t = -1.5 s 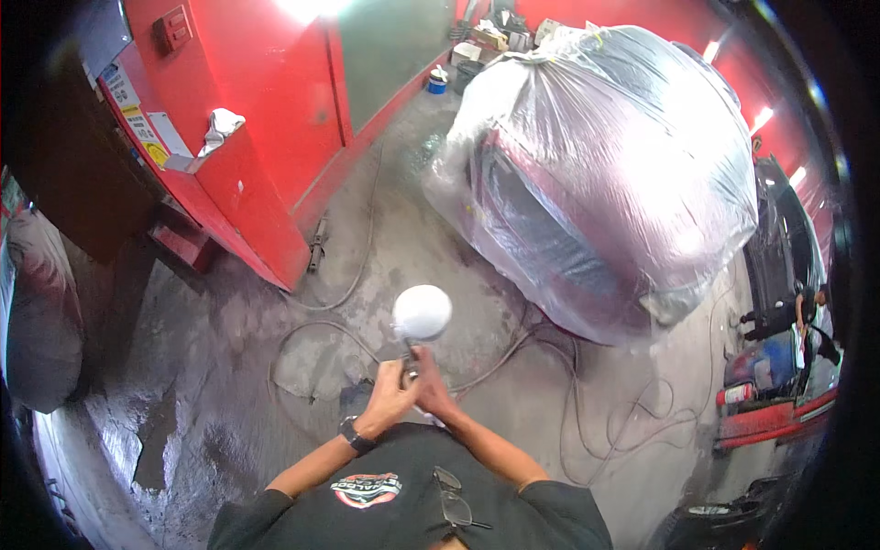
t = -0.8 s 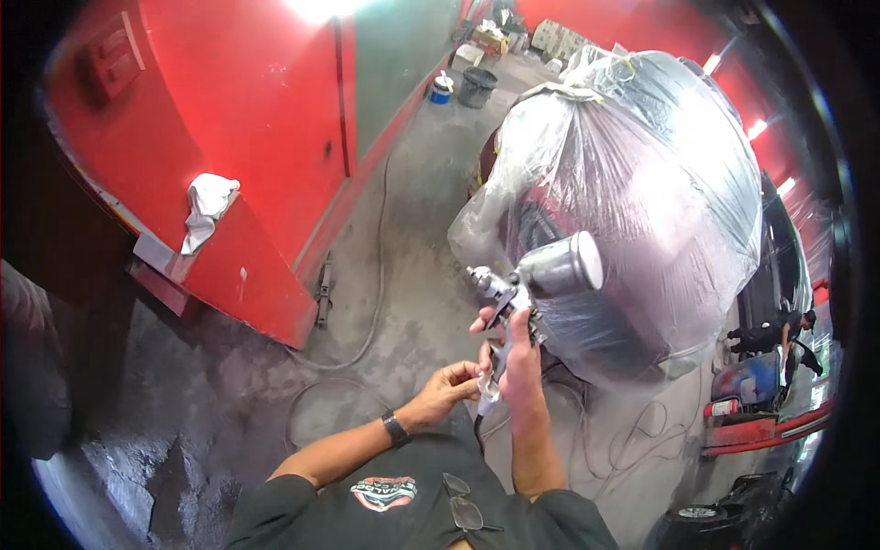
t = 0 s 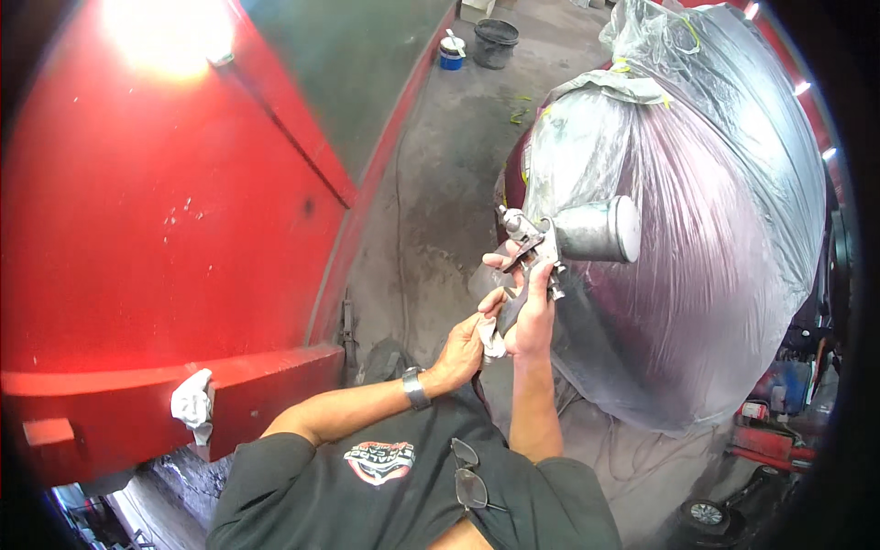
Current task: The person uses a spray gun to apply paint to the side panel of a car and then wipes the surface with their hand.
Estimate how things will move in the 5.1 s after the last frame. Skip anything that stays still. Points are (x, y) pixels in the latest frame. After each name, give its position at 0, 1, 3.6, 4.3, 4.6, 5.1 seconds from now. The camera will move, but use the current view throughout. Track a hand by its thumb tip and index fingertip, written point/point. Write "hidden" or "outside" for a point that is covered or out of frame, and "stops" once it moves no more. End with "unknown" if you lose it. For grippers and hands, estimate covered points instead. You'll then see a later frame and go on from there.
silver paint spray gun: (543, 245) (519, 154) (494, 183) (507, 144) (502, 155) (493, 180)
left hand: (490, 314)/(505, 311) (479, 156)/(476, 168) (457, 55)/(458, 59) (439, 45)/(445, 50) (453, 64)/(460, 71) (485, 142)/(501, 146)
right hand: (556, 261)/(511, 243) (498, 154)/(480, 152) (476, 173)/(500, 190) (492, 136)/(510, 150) (479, 145)/(503, 163) (472, 173)/(497, 182)

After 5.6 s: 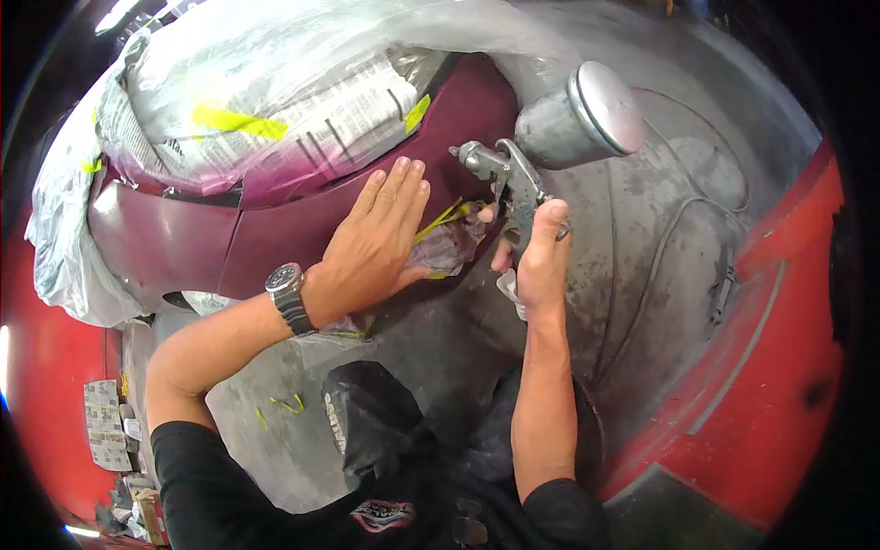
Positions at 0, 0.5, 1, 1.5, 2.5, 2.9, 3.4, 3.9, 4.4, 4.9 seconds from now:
silver paint spray gun: (525, 168) (536, 146) (575, 180) (569, 179) (525, 185) (418, 209) (356, 231) (325, 223) (280, 247) (265, 274)
left hand: (424, 270)/(425, 185) (464, 196)/(455, 123) (483, 151)/(485, 88) (488, 194)/(500, 136) (513, 235)/(515, 174) (466, 246)/(449, 180) (398, 262)/(361, 200) (397, 328)/(359, 286) (420, 346)/(415, 330) (414, 342)/(405, 326)
right hand: (565, 194)/(498, 202) (563, 168)/(503, 183) (606, 192)/(549, 204) (590, 193)/(539, 220) (531, 209)/(499, 227) (397, 244)/(403, 232) (351, 268)/(363, 257) (317, 268)/(333, 248) (280, 292)/(298, 271) (274, 318)/(282, 293)

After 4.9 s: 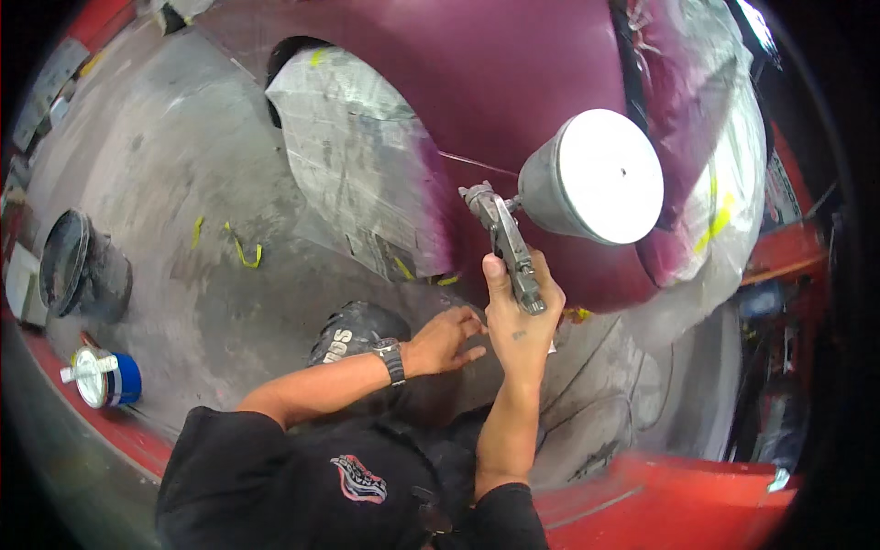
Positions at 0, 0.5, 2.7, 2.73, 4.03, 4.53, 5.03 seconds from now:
silver paint spray gun: (523, 220) (641, 314) (644, 303) (644, 312) (626, 351) (601, 351) (546, 359)
left hand: (479, 348)/(482, 329) (476, 355)/(479, 336) (481, 349)/(486, 331) (480, 348)/(484, 331) (463, 358)/(464, 346) (467, 358)/(469, 348) (453, 370)/(457, 353)
right hand: (485, 262)/(505, 246) (612, 333)/(614, 306) (618, 310)/(622, 303) (620, 326)/(620, 318) (621, 354)/(598, 352) (588, 367)/(578, 360) (533, 368)/(522, 364)

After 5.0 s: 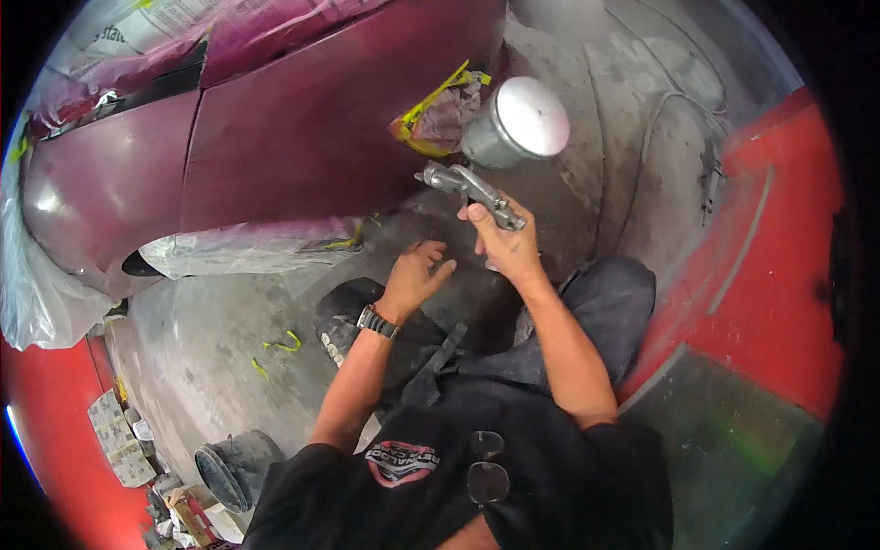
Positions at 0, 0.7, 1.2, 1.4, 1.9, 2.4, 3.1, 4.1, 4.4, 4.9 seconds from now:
silver paint spray gun: (478, 176) (501, 171) (506, 169) (508, 167) (515, 148) (520, 142) (496, 177) (510, 176) (487, 189) (486, 181)
left hand: (451, 263)/(442, 246) (451, 286)/(444, 263) (448, 286)/(442, 263) (446, 286)/(440, 263) (446, 288)/(439, 265) (447, 287)/(438, 265) (457, 283)/(448, 262) (455, 283)/(447, 260) (452, 283)/(443, 261) (461, 283)/(454, 260)
right hand: (468, 202)/(470, 204) (494, 178)/(478, 187) (496, 169)/(477, 178) (499, 167)/(479, 177) (508, 143)/(489, 153) (511, 136)/(494, 148) (487, 185)/(469, 197) (499, 178)/(485, 188) (475, 195)/(465, 206) (474, 205)/(462, 198)

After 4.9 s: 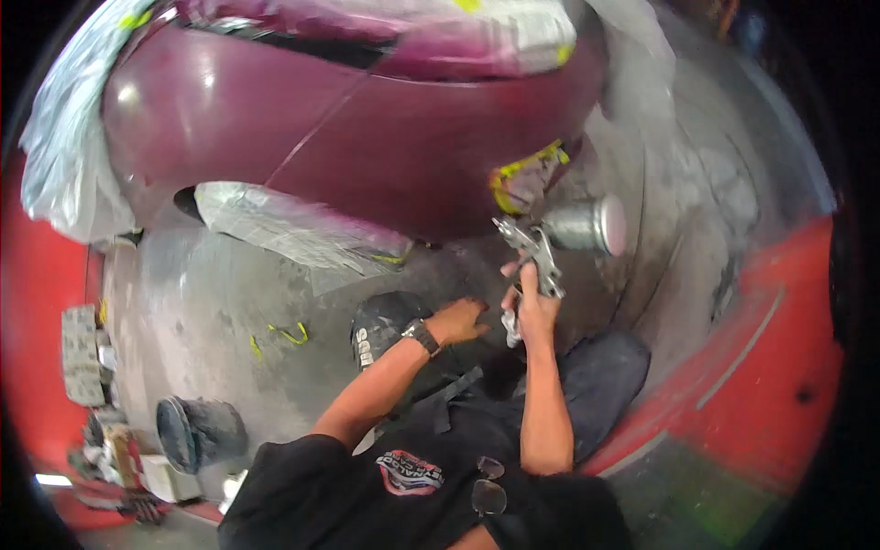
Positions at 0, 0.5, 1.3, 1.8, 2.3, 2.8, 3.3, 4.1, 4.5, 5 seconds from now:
silver paint spray gun: (545, 245) (557, 147) (317, 136) (293, 138) (350, 139) (393, 127) (406, 127) (466, 140) (504, 145) (489, 155)
left hand: (486, 329)/(485, 307) (502, 323)/(496, 305) (356, 167)/(288, 145) (286, 122)/(217, 117) (180, 135)/(163, 169) (194, 99)/(145, 111) (250, 16)/(189, 2) (209, 53)/(157, 33) (138, 95)/(113, 103) (335, 320)/(325, 298)
right hand: (529, 262)/(519, 254) (521, 180)/(521, 169) (317, 190)/(337, 180) (295, 192)/(321, 185) (343, 187)/(363, 179) (382, 190)/(394, 160) (397, 190)/(406, 163) (454, 196)/(462, 184) (487, 205)/(492, 195) (473, 218)/(480, 198)

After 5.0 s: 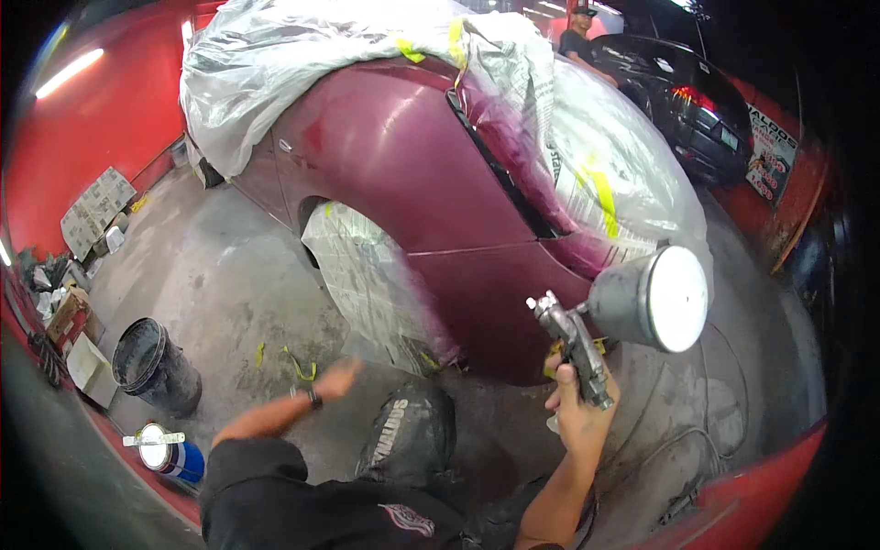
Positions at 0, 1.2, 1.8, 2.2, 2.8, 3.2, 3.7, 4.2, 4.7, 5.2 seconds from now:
silver paint spray gun: (584, 330) (607, 332) (603, 332) (597, 331) (601, 334) (602, 338) (578, 285) (539, 187) (526, 218) (598, 332)
left hand: (353, 378)/(356, 357) (540, 295)/(527, 212) (540, 302)/(542, 229) (533, 294)/(537, 227) (526, 274)/(518, 208) (495, 137)/(450, 89) (517, 214)/(481, 145) (454, 94)/(403, 63) (508, 274)/(506, 216) (399, 160)/(349, 137)
right hand: (560, 360)/(563, 352) (580, 357)/(587, 347) (580, 360)/(586, 349) (572, 359)/(579, 347) (578, 361)/(584, 348) (581, 363)/(583, 353) (560, 316)/(562, 313) (519, 211)/(525, 230) (504, 246)/(511, 251) (571, 364)/(574, 360)

